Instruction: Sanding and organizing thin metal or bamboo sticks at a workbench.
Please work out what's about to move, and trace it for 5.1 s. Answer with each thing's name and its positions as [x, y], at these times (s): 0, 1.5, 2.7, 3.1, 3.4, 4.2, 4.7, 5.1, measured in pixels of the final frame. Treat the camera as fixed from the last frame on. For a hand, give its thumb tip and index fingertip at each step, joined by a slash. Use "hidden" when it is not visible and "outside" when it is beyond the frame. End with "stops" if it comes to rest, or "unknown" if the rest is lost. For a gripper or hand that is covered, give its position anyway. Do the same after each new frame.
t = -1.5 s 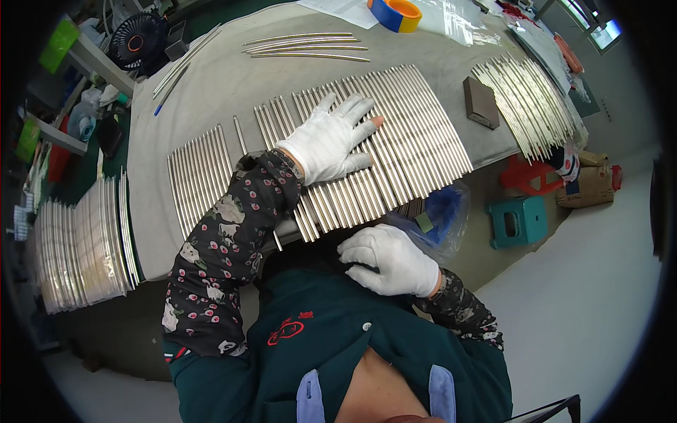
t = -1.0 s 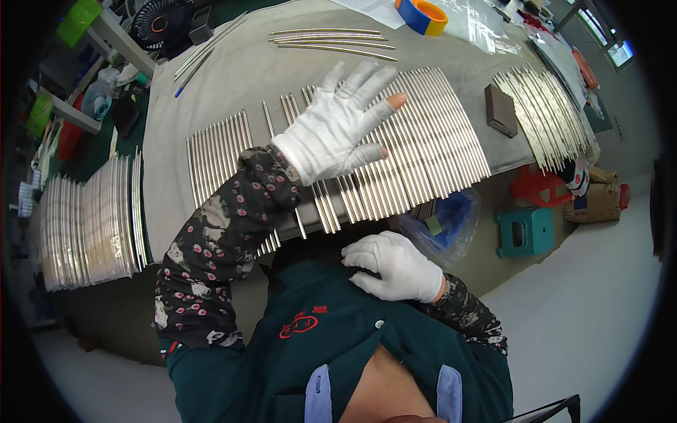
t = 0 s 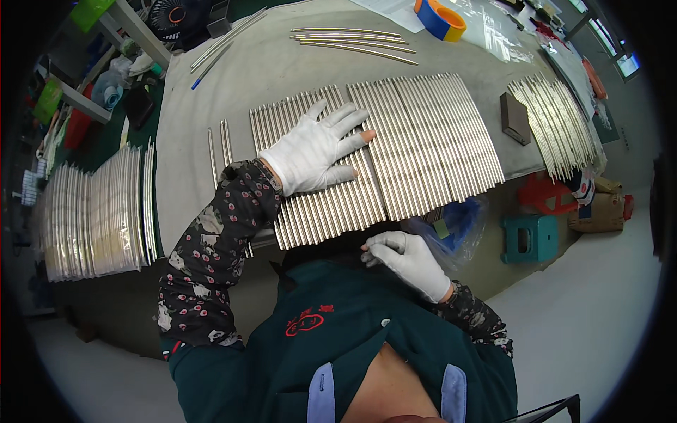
brown sanding block: [515, 118] [515, 118] [515, 118] [512, 113] [525, 163] [522, 191] [513, 203] [509, 204]
single thin metal stick: hidden [366, 190] [468, 109] [468, 111] [468, 111] [469, 111] [477, 118] [472, 120]
small row of thin metal sticks: [301, 172] [304, 135] stops
left hand: [351, 172]/[367, 130] [344, 151]/[335, 137] [486, 122]/[476, 123] [482, 121]/[474, 122] [482, 123]/[476, 123] [482, 125]/[478, 124] [488, 136]/[475, 132] [481, 136]/[472, 136]
right hand: [370, 249]/[363, 249] [399, 236]/[400, 246] [520, 150]/[521, 149] [497, 124]/[514, 111] [503, 179]/[525, 155] [499, 204]/[523, 182] [492, 218]/[517, 197] [487, 212]/[513, 194]

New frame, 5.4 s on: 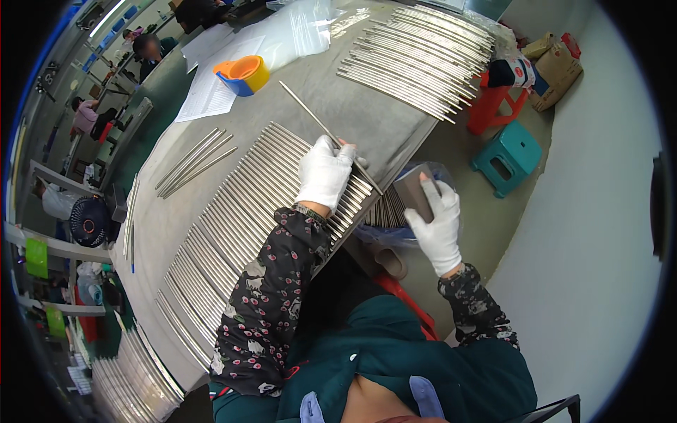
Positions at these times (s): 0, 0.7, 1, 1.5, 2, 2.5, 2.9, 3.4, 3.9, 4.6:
brown sanding block: [416, 191] [413, 192] [423, 191] [405, 202] [410, 191] [433, 192] [421, 194] [394, 201] [411, 199] [365, 232]
single thin metal stick: [331, 136] [334, 134] [338, 133] [334, 133] [352, 118] [366, 106] [327, 141] [329, 143] [339, 151] hidden
wide row of thin metal sticks: [284, 201] [284, 201] [284, 201] [284, 201] [284, 201] [284, 201] [284, 201] [297, 191] stops
left hand: [346, 144]/[341, 144] [353, 144]/[342, 151] [358, 144]/[346, 149] [356, 146]/[340, 147] [346, 164]/[338, 141] [377, 142]/[390, 122] [349, 168]/[353, 159] [320, 157]/[314, 131] [329, 168]/[325, 138] [335, 162]/[327, 134]
right hand: [405, 214]/[417, 177] [405, 212]/[418, 175] [413, 209]/[428, 172] [399, 223]/[410, 186] [405, 213]/[415, 172] [425, 216]/[440, 177] [415, 218]/[426, 179] [394, 225]/[395, 184] [410, 224]/[415, 182] [375, 261]/[358, 222]

